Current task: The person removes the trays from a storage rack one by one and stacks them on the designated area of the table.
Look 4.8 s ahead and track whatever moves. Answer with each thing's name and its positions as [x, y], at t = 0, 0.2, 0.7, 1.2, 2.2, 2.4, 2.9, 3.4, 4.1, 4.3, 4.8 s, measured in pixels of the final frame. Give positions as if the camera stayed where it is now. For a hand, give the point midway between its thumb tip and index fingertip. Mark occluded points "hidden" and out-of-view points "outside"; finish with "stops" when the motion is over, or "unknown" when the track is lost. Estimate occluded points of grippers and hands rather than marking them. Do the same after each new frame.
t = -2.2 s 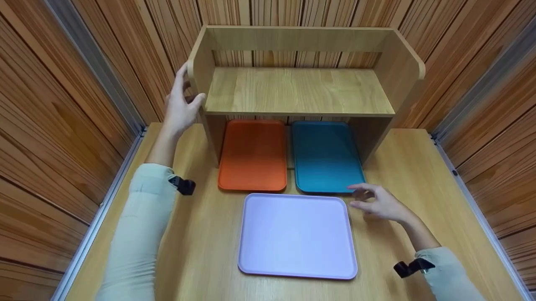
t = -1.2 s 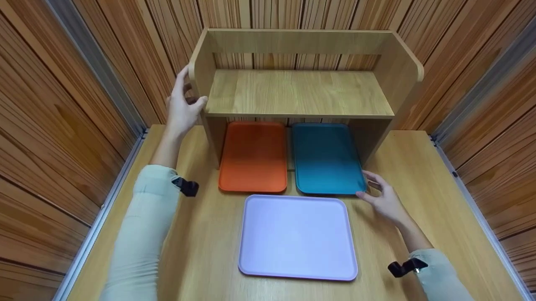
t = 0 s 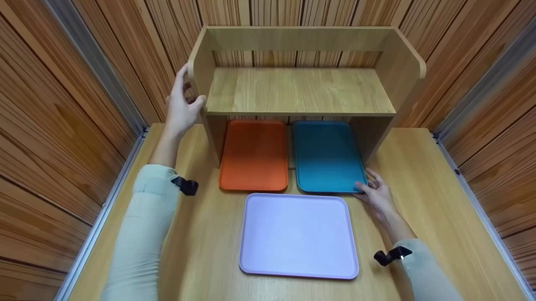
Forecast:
teal plastic tray: [327, 156] [327, 155] [328, 155] [330, 155] [330, 155] [330, 156] [330, 156] [331, 154] [329, 156] [326, 158] [322, 165]

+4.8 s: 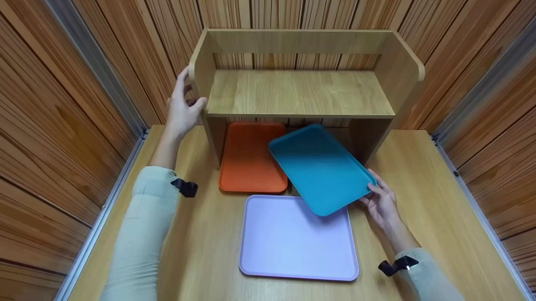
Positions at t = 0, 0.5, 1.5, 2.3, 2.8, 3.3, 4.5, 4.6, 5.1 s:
teal plastic tray: [322, 166] [319, 172] [310, 184] [303, 197] [300, 206] [298, 215] [301, 231] stops
right hand: [372, 176] [374, 175] [366, 174] [358, 176] [352, 177] [347, 180] [342, 192] stops

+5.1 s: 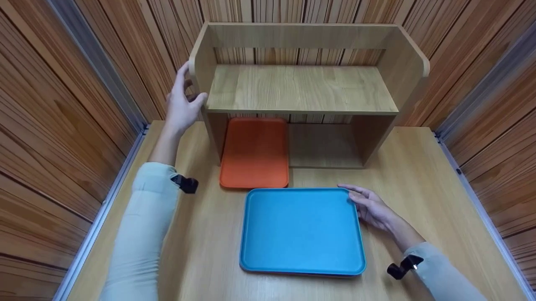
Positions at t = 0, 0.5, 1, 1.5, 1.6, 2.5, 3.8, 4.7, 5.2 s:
right hand: [346, 190] [347, 195] [347, 197] [344, 201] [343, 201] [347, 189] [317, 171] [298, 166] [292, 167]

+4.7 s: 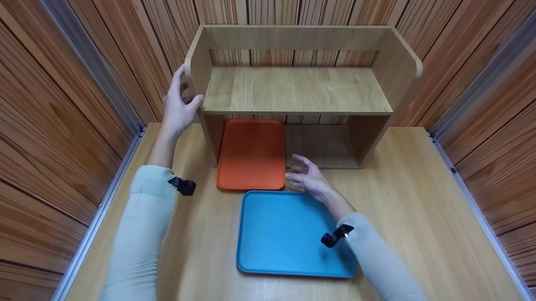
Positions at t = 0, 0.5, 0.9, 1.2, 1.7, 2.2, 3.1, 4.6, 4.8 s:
orange plastic tray: [253, 153] [253, 153] [253, 153] [253, 153] [257, 152] [258, 151] [264, 150] [272, 159] [274, 161]
right hand: [295, 166] [289, 168] [287, 170] [286, 171] [288, 165] [290, 163] [299, 161] [321, 163] [325, 162]

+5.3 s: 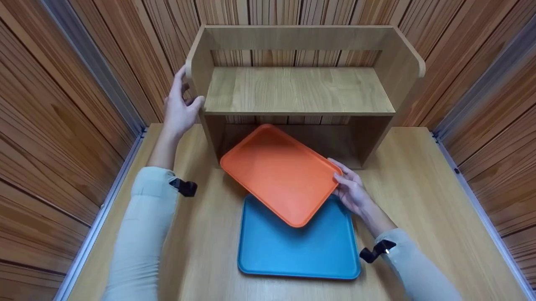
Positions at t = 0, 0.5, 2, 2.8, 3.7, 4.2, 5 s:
orange plastic tray: [281, 172] [291, 180] [307, 223] [303, 231] stops
right hand: [334, 167] [346, 171] [354, 190] [346, 194] [343, 195] stops

